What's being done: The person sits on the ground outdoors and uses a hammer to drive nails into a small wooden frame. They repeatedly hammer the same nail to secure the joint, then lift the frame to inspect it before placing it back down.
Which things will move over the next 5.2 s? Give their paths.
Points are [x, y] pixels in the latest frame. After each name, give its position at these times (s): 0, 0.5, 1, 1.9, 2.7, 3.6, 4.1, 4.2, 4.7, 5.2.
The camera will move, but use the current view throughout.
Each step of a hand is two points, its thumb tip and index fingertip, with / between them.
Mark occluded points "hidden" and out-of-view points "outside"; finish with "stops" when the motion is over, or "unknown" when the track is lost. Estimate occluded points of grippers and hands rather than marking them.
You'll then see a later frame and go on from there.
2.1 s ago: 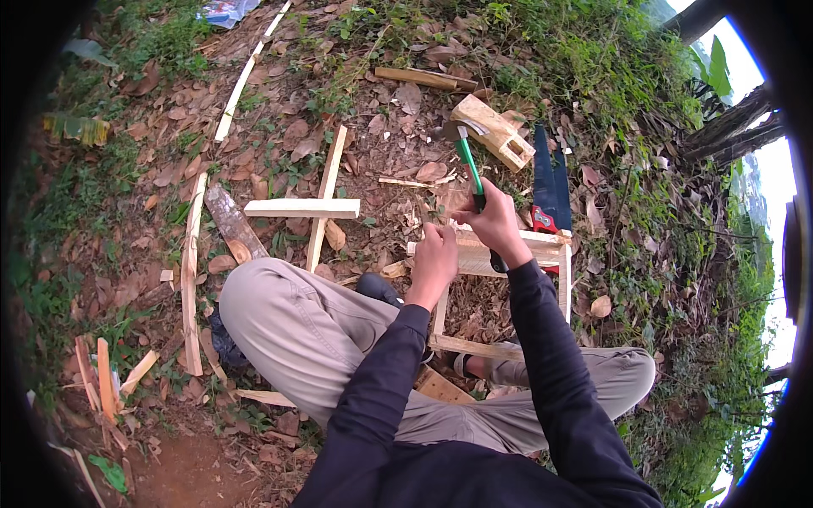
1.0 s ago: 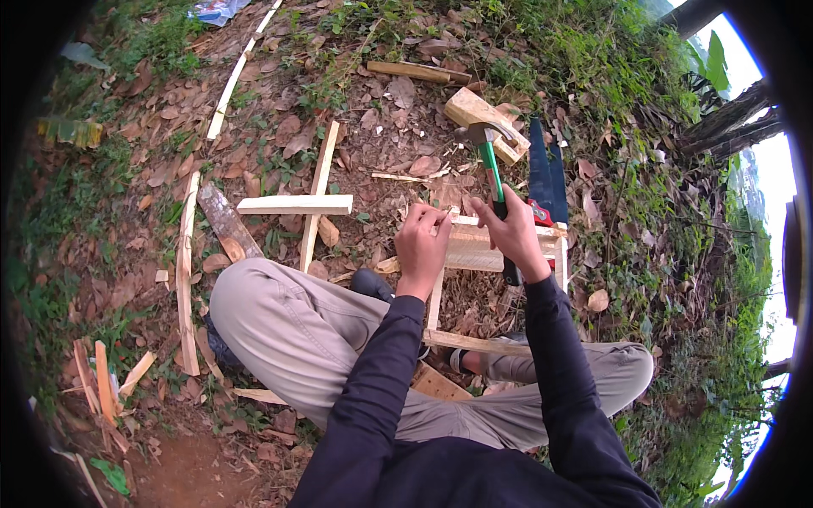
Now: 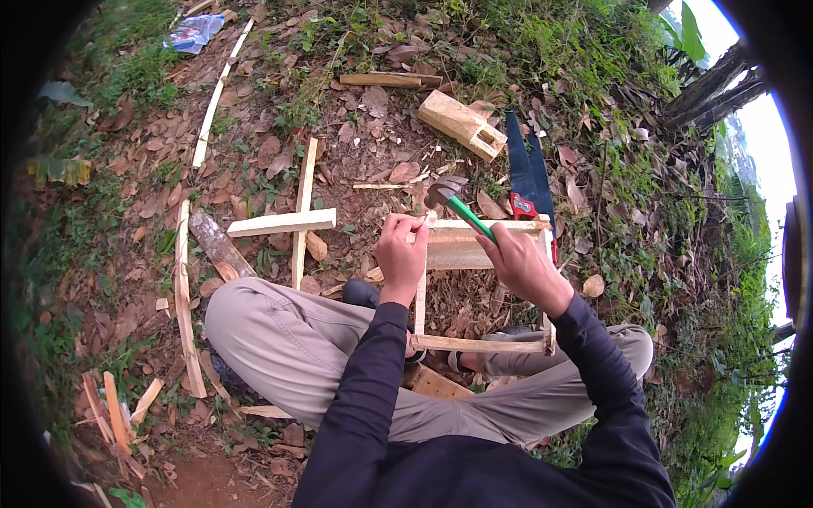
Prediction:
green-handled claw hammer: [466, 213] [474, 203] [458, 223] [458, 224] [464, 230] [465, 219] [464, 213] [463, 217] [470, 215] [471, 214]
right hand: [483, 239]/[499, 240] [486, 237]/[502, 240] [476, 247]/[490, 245] [474, 246]/[490, 244] [483, 251]/[495, 252] [478, 246]/[494, 247] [474, 238]/[481, 231] [474, 239]/[479, 228] [479, 238]/[481, 234] [478, 238]/[483, 239]

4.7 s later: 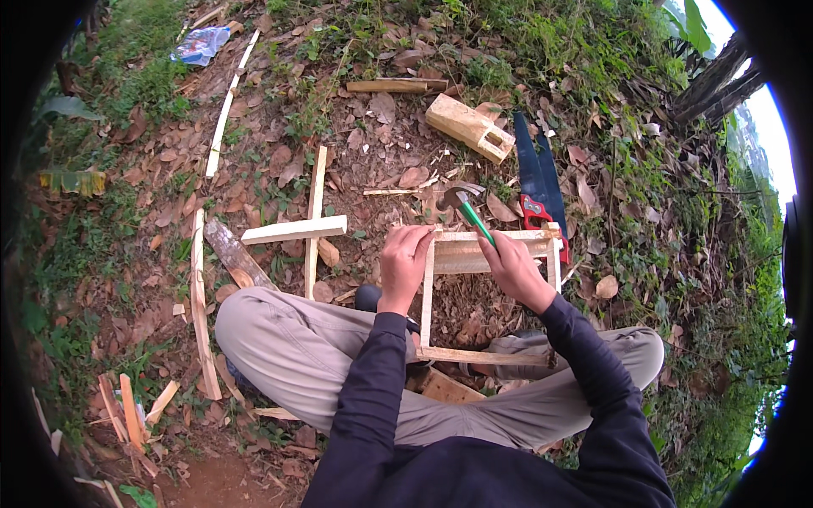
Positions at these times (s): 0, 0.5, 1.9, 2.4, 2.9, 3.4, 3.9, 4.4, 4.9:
green-handled claw hammer: [475, 220] [475, 219] [476, 220] [477, 221] [475, 225] [477, 224] [471, 236] stops
right hand: [484, 243]/[486, 239] [483, 243]/[489, 244] [485, 242]/[491, 246] [487, 244]/[494, 248] [486, 248]/[491, 246] [487, 247]/[493, 248] [489, 259]/[503, 258] stops

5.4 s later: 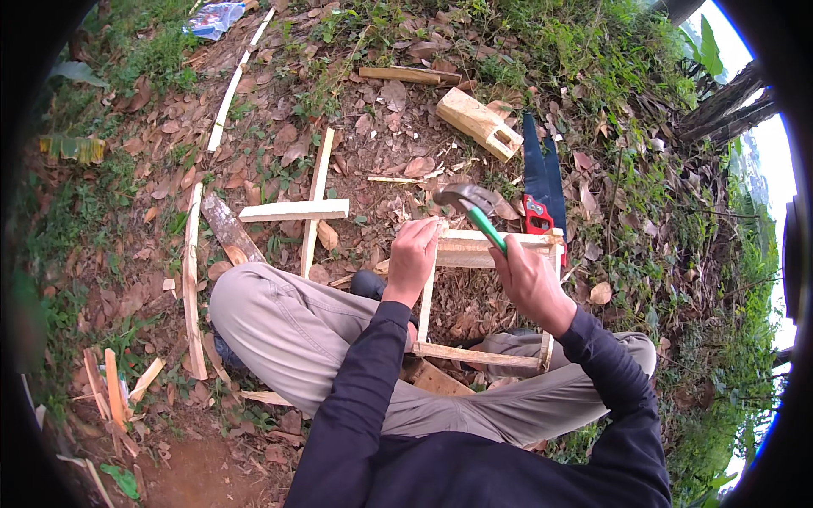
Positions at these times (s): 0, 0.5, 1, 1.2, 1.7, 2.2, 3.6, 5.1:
green-handled claw hammer: [485, 226] [472, 234] [480, 227] [481, 231] [482, 217] [486, 216] [470, 239] [470, 234]

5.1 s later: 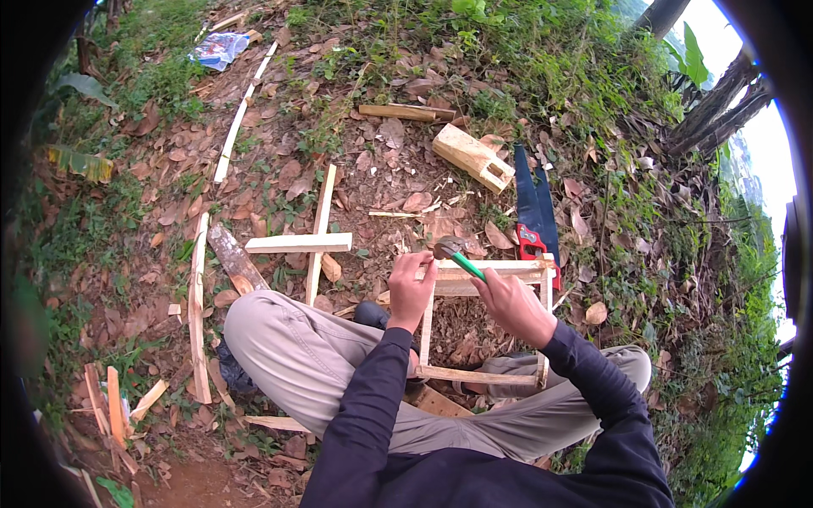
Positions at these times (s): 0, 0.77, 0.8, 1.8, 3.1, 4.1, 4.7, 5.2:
green-handled claw hammer: [466, 264] [464, 264] [467, 264] [463, 264] [484, 248] [462, 263] [471, 267] [477, 251]

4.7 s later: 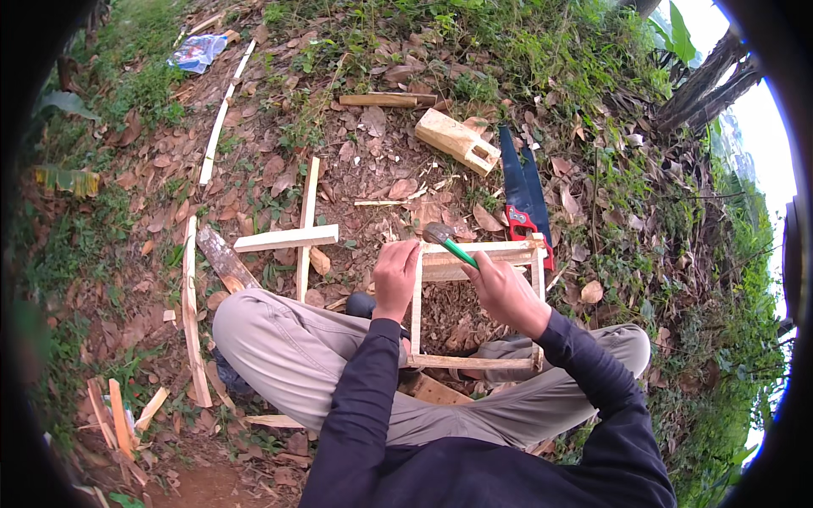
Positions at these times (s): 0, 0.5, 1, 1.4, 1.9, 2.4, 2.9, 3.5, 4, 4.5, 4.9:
green-handled claw hammer: [459, 251] [462, 234] [449, 243] [457, 238] [457, 248] [471, 225] [448, 245] [462, 223] [462, 226] [460, 228] [460, 244]
left hand: [418, 248]/[414, 242] [421, 247]/[416, 240] [419, 249]/[414, 243] [419, 246]/[413, 239] [418, 248]/[414, 243] [419, 247]/[415, 244] [418, 248]/[414, 244] [419, 248]/[406, 257] [415, 256]/[426, 277] [418, 253]/[423, 264] [417, 255]/[425, 268]
right hand: [468, 268]/[481, 269] [467, 254]/[483, 256] [458, 260]/[475, 262] [464, 255]/[480, 260] [468, 266]/[482, 267] [467, 246]/[483, 248] [458, 261]/[475, 263] [455, 244]/[472, 242] [451, 249]/[474, 248] [454, 249]/[472, 249] [475, 258]/[489, 256]

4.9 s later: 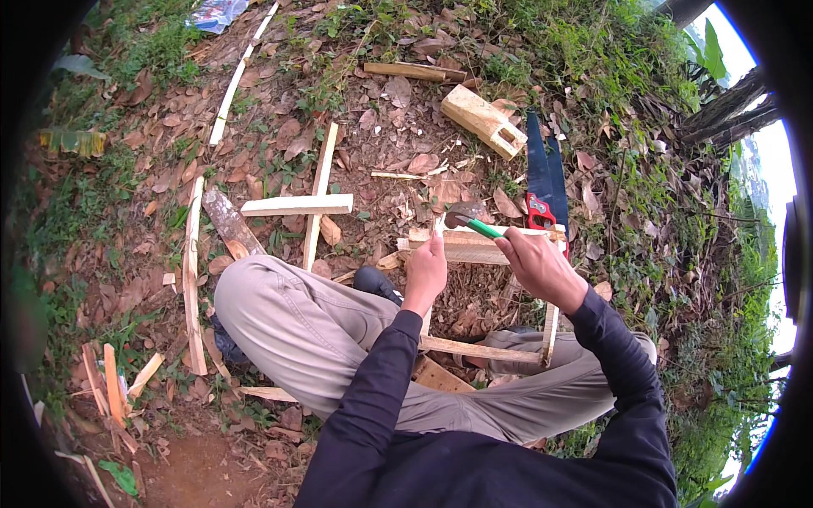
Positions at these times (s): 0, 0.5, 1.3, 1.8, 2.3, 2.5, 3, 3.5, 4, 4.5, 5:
green-handled claw hammer: [484, 229] [491, 211] [496, 191] [512, 179] [476, 211] [485, 184] [445, 189] [449, 190] [477, 228] [477, 216] [487, 195]
right hand: [499, 245]/[512, 245] [497, 228]/[514, 231] [501, 214]/[517, 218] [506, 202]/[520, 211] [484, 229]/[500, 237] [495, 203]/[512, 213] [438, 219]/[451, 213] [439, 220]/[449, 217] [487, 244]/[502, 237] [491, 232]/[504, 231] [494, 215]/[511, 217]

